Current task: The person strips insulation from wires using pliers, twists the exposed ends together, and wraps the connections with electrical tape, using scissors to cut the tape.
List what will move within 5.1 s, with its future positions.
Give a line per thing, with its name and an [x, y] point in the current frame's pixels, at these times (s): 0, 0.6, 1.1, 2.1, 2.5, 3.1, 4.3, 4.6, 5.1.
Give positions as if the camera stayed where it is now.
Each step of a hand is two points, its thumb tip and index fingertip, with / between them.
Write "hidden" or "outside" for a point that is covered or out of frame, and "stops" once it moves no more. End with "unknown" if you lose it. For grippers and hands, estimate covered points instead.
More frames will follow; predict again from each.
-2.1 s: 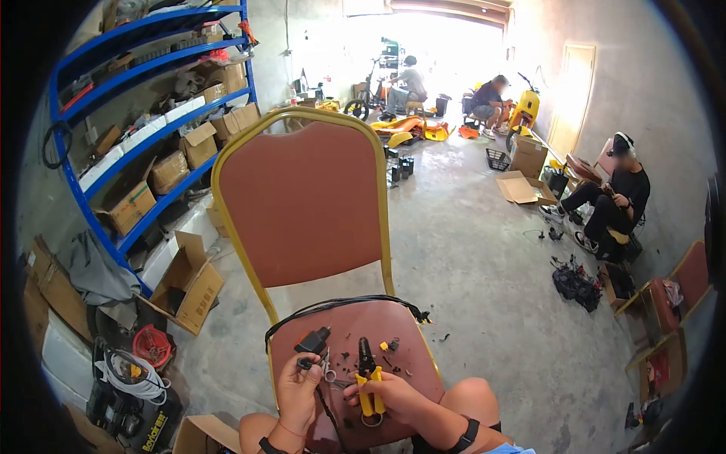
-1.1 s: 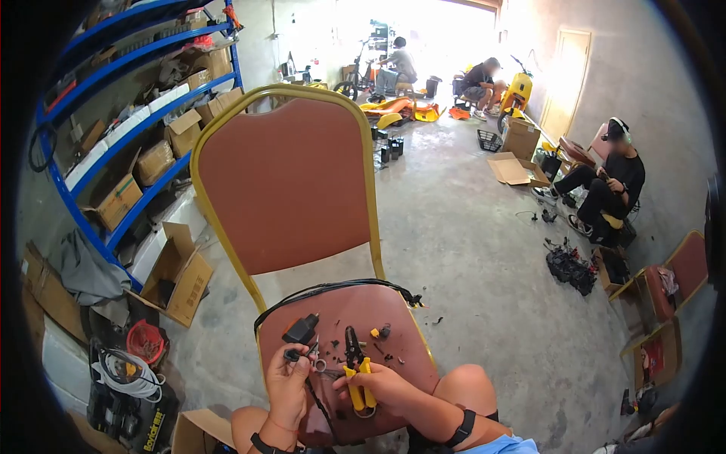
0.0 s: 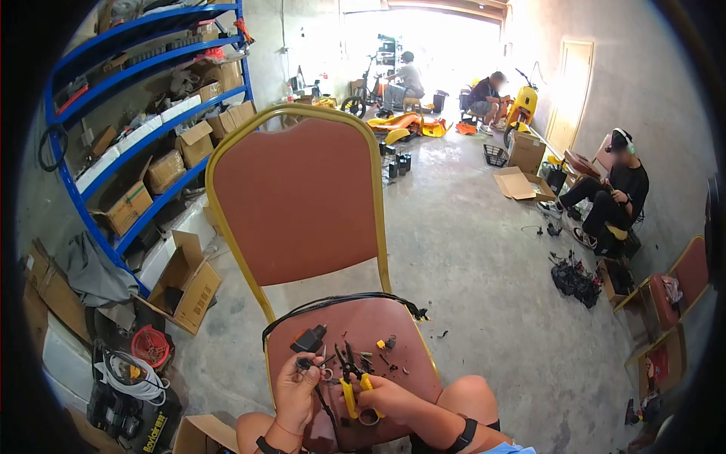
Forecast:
black cable with plug connector: [307, 368] [316, 369] [320, 370] [322, 370] [322, 369] [324, 371] [326, 373] stops
left hand: [315, 368]/[312, 356] [326, 371]/[323, 358] [329, 373]/[326, 360] [330, 372]/[328, 359] [330, 371]/[327, 360] [332, 372]/[329, 361] [336, 376]/[334, 366] stops
right hand: [355, 398]/[342, 391] [355, 402]/[342, 394] [355, 400]/[345, 392] [355, 404]/[345, 394] [356, 404]/[343, 394] [359, 400]/[343, 376] [362, 401]/[349, 366] [367, 404]/[351, 368] [370, 404]/[352, 369]

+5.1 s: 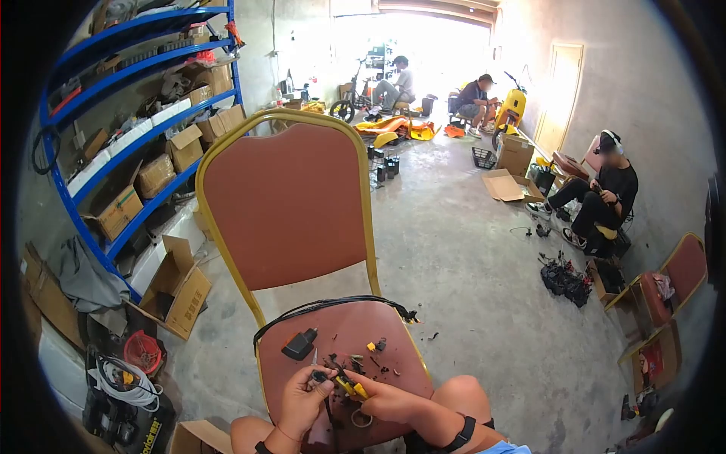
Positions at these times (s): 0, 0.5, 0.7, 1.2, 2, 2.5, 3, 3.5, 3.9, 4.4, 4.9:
left hand: [330, 381]/[327, 371] [329, 379]/[327, 368] [330, 382]/[326, 371] [327, 378]/[325, 367] [321, 378]/[318, 368] [317, 373]/[319, 365] [324, 374]/[323, 373] stops
right hand: [362, 406]/[343, 372] [362, 404]/[343, 375] [366, 405]/[349, 377] [357, 400]/[342, 373] [357, 402]/[337, 373] [353, 395]/[334, 373] [341, 400]/[331, 387] [345, 404]/[337, 376] stops

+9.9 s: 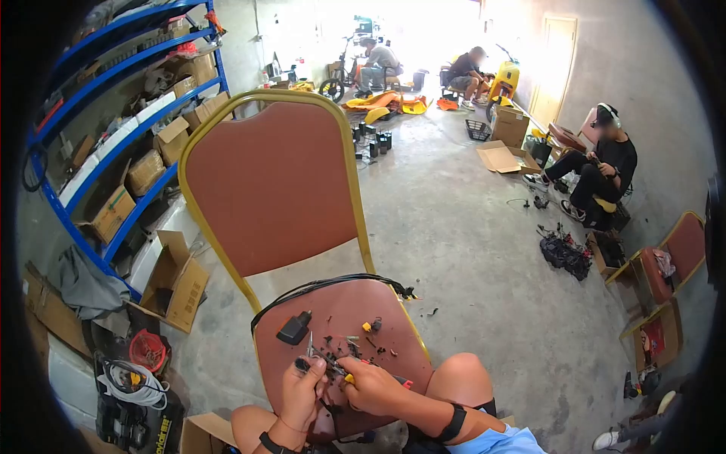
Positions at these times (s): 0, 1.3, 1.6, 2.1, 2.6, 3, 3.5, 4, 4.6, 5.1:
yellow-handled wire stripper pliers: [344, 373] [340, 369] [339, 368] [337, 369] [337, 366] [339, 369] [338, 367] [341, 366] [342, 364] [386, 334]
right hand: [345, 384]/[339, 368] [336, 380]/[335, 364] [337, 380]/[336, 364] [332, 379]/[324, 365] [336, 378]/[331, 355] [335, 376]/[331, 357] [336, 376]/[333, 356] [344, 375]/[343, 358] [349, 360]/[352, 345] [376, 344]/[361, 337]

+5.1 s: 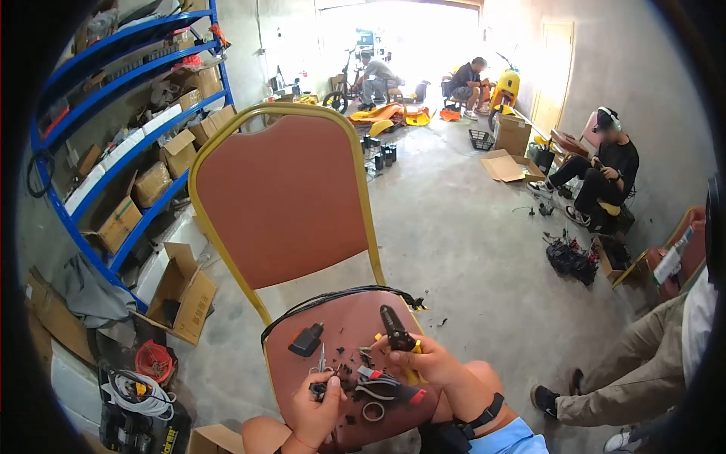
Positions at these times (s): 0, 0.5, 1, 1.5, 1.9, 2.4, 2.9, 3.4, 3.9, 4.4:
yellow-handled wire stripper pliers: [402, 343] [410, 353] [397, 351] [377, 354] [374, 364] [374, 368] [368, 370] stops
black cable with plug connector: [320, 389] [338, 383] [323, 389] [330, 368] [337, 370] [336, 374] [331, 377] stops
left hand: [335, 380]/[335, 379] [337, 383]/[338, 382] [338, 380]/[340, 380] [344, 362]/[350, 358] [352, 366]/[357, 362] [350, 371]/[355, 368] [347, 372]/[351, 371] stops
right hand: [392, 354]/[377, 347] [414, 355]/[374, 337] [395, 356]/[365, 343] [378, 368]/[359, 348] [379, 380]/[359, 352] [378, 379]/[359, 351] [373, 381]/[361, 357] [366, 386]/[358, 373] [367, 385]/[359, 362] [369, 384]/[359, 363]

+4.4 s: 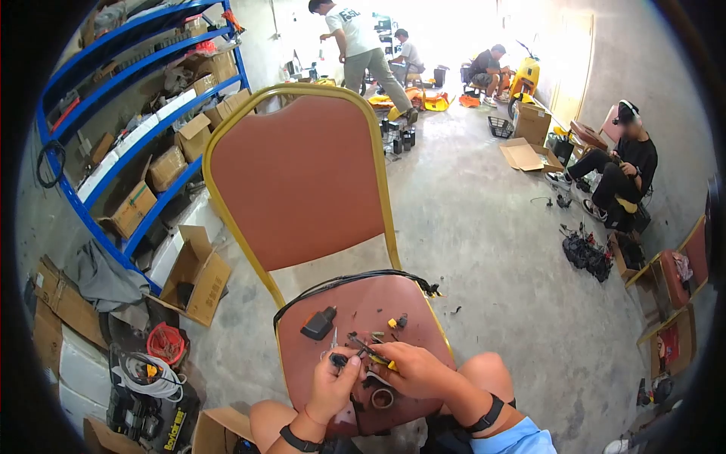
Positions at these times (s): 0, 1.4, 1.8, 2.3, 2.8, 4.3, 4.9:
yellow-handled wire stripper pliers: [379, 358] [392, 295] [370, 308] [370, 356] [373, 354] [379, 377] [380, 381]
black cable with plug connector: [340, 362] [318, 362] [316, 360] [323, 384] [332, 387] [319, 383] [328, 384]
left hand: [355, 358]/[360, 358] [332, 356]/[338, 352] [331, 355]/[334, 350] [363, 382]/[349, 358] [364, 381]/[359, 370] [350, 377]/[343, 365] [355, 387]/[355, 373]
right hand: [380, 371]/[371, 348] [396, 307]/[393, 293] [380, 313]/[374, 301] [363, 366]/[348, 358] [365, 368]/[351, 356] [389, 387]/[357, 368] [388, 390]/[356, 373]

